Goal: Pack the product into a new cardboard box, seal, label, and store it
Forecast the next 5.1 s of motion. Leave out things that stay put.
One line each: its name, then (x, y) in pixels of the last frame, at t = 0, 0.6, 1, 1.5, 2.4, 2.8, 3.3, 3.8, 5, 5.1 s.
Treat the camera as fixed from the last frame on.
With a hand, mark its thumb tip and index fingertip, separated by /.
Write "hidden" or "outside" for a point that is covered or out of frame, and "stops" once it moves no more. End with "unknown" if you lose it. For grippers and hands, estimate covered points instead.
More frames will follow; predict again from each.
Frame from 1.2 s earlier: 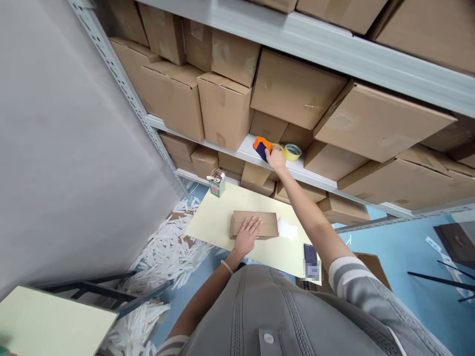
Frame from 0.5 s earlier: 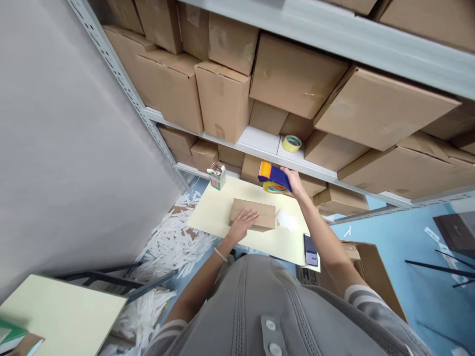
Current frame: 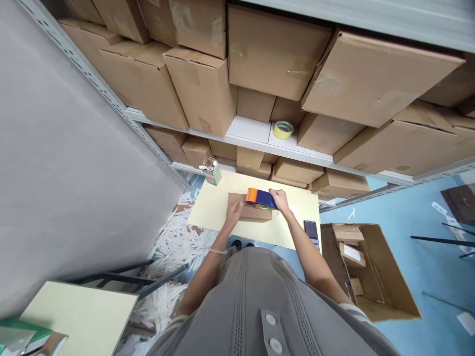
orange and blue tape dispenser: (261, 199) (257, 200) (253, 200) (246, 199) (241, 201) (241, 201) (242, 200) (284, 202) (282, 229) (281, 215)
left hand: (244, 202)/(248, 200) (241, 199)/(244, 199) (239, 200)/(239, 198) unknown
right hand: (270, 189)/(278, 198) (264, 189)/(268, 201) (260, 188)/(263, 201) (251, 187)/(256, 199) (247, 189)/(252, 198) (247, 189)/(252, 197) (246, 188)/(251, 195) (287, 190)/(294, 200) (285, 214)/(289, 217) unknown

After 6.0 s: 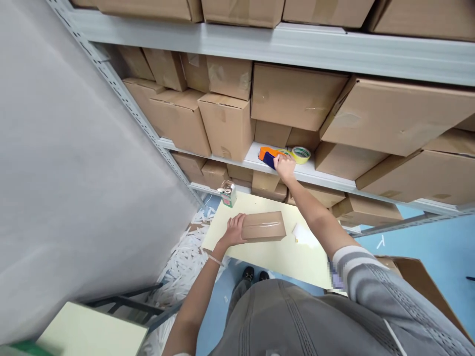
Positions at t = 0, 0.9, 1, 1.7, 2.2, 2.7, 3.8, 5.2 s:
small brown cardboard shipping box: (263, 226) (267, 230) (268, 230) (269, 225) (270, 230) (258, 234) outside outside
left hand: (246, 243)/(246, 216) (239, 223)/(241, 221) (237, 224)/(242, 227) (228, 220)/(240, 212) (231, 221)/(242, 214) (216, 236)/(228, 225) unknown
right hand: (278, 157)/(278, 161) (304, 234)/(293, 235) (301, 235)/(292, 233) (318, 229)/(307, 218) (310, 237)/(301, 227) (295, 237)/(286, 229) outside outside

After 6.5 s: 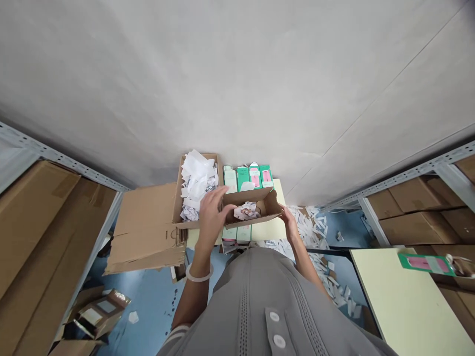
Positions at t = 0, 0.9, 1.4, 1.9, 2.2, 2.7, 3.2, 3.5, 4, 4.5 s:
small brown cardboard shipping box: (251, 207) (249, 211) (285, 220) (400, 310) outside outside outside outside outside outside
wad of white packing paper: (247, 211) (246, 214) (275, 217) (360, 283) outside outside outside outside stops
left hand: (235, 203)/(231, 189) (221, 224)/(223, 216) (253, 227)/(256, 216) (347, 288)/(350, 274) (428, 353)/(426, 333) outside outside (473, 343)/(456, 322) outside (464, 282)/(467, 271)
right hand: (285, 208)/(277, 204) (285, 215)/(278, 210) (319, 243)/(315, 233) outside/(426, 341) outside outside outside outside outside outside

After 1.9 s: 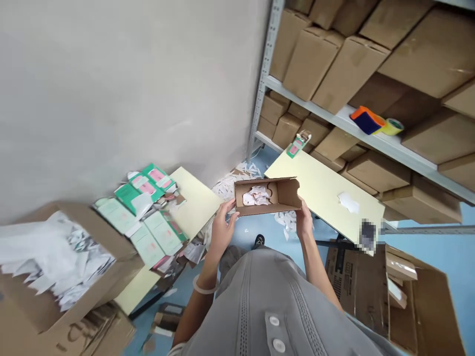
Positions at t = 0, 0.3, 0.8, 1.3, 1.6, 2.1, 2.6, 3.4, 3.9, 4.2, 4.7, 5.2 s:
small brown cardboard shipping box: (267, 195) (323, 192) (355, 187) (349, 169) (338, 172) stops
green and pink product carton: (298, 145) (298, 145) (298, 145) (298, 145) (298, 145) (299, 144) (295, 147) (317, 143) (336, 170) (334, 173) (331, 178) (340, 171)
wad of white packing paper: (258, 196) (306, 196) (335, 193) (333, 175) (325, 178) (324, 179) (324, 179) (324, 179) hidden hidden hidden hidden
left hand: (238, 212)/(237, 200) (292, 201)/(290, 191) (327, 180)/(326, 176) (331, 165)/(327, 161) (321, 171)/(314, 167) (316, 139)/(309, 125) (309, 144)/(307, 137) (327, 133)/(317, 129) (339, 159)/(330, 157) unknown
right hand: (302, 202)/(295, 194) (354, 209)/(345, 201) (375, 213)/(365, 208) (368, 186)/(357, 186) (352, 183)/(346, 185) (364, 184)/(357, 185) (372, 193)/(366, 194) (382, 174)/(374, 173) unknown

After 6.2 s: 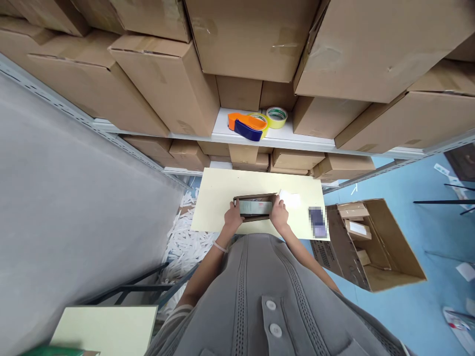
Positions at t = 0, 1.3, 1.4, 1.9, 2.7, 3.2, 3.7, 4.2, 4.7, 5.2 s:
orange and blue tape dispenser: (247, 126) (247, 126) (247, 126) (247, 126) (247, 126) (247, 126) (247, 126) (247, 126) (243, 124) (266, 175)
small brown cardboard shipping box: (256, 208) (256, 205) (255, 205) (254, 201) (255, 204) (255, 207) (255, 205) (255, 203) (251, 197) (252, 197)
left hand: (243, 219)/(238, 200) (243, 221)/(237, 203) (243, 220)/(239, 203) (241, 212)/(242, 200) (237, 205)/(236, 190) (240, 206)/(243, 198) (251, 218)/(252, 205) (247, 214)/(256, 203) (241, 208)/(252, 197) (240, 211)/(252, 197)
right hand: (274, 211)/(277, 197) (272, 216)/(270, 206) (273, 217)/(270, 207) (273, 210)/(269, 205) (272, 201)/(277, 188) (272, 203)/(268, 195) (270, 210)/(268, 198) (256, 156)/(252, 147) (243, 121)/(253, 124) (268, 157)/(277, 172)

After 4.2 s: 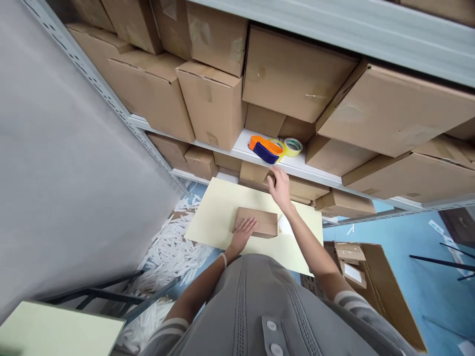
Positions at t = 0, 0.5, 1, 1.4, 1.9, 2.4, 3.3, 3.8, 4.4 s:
orange and blue tape dispenser: (266, 149) (263, 147) (275, 198) (269, 215) (267, 215) (265, 216) (251, 212) (249, 210) (246, 212)
left hand: (248, 232)/(259, 223) (243, 226)/(256, 216) (241, 228)/(255, 216) (243, 228)/(255, 218) (252, 208)/(259, 209) (256, 215)/(258, 215) (230, 207)/(229, 209) (233, 209)/(232, 210) (231, 213)/(232, 201)
right hand: (270, 178)/(268, 168) (265, 145)/(271, 149) (281, 180)/(286, 197) (276, 203)/(277, 216) (274, 204)/(275, 215) (273, 205)/(274, 214) (256, 201)/(260, 210) (254, 201)/(258, 209) (250, 202)/(255, 206)

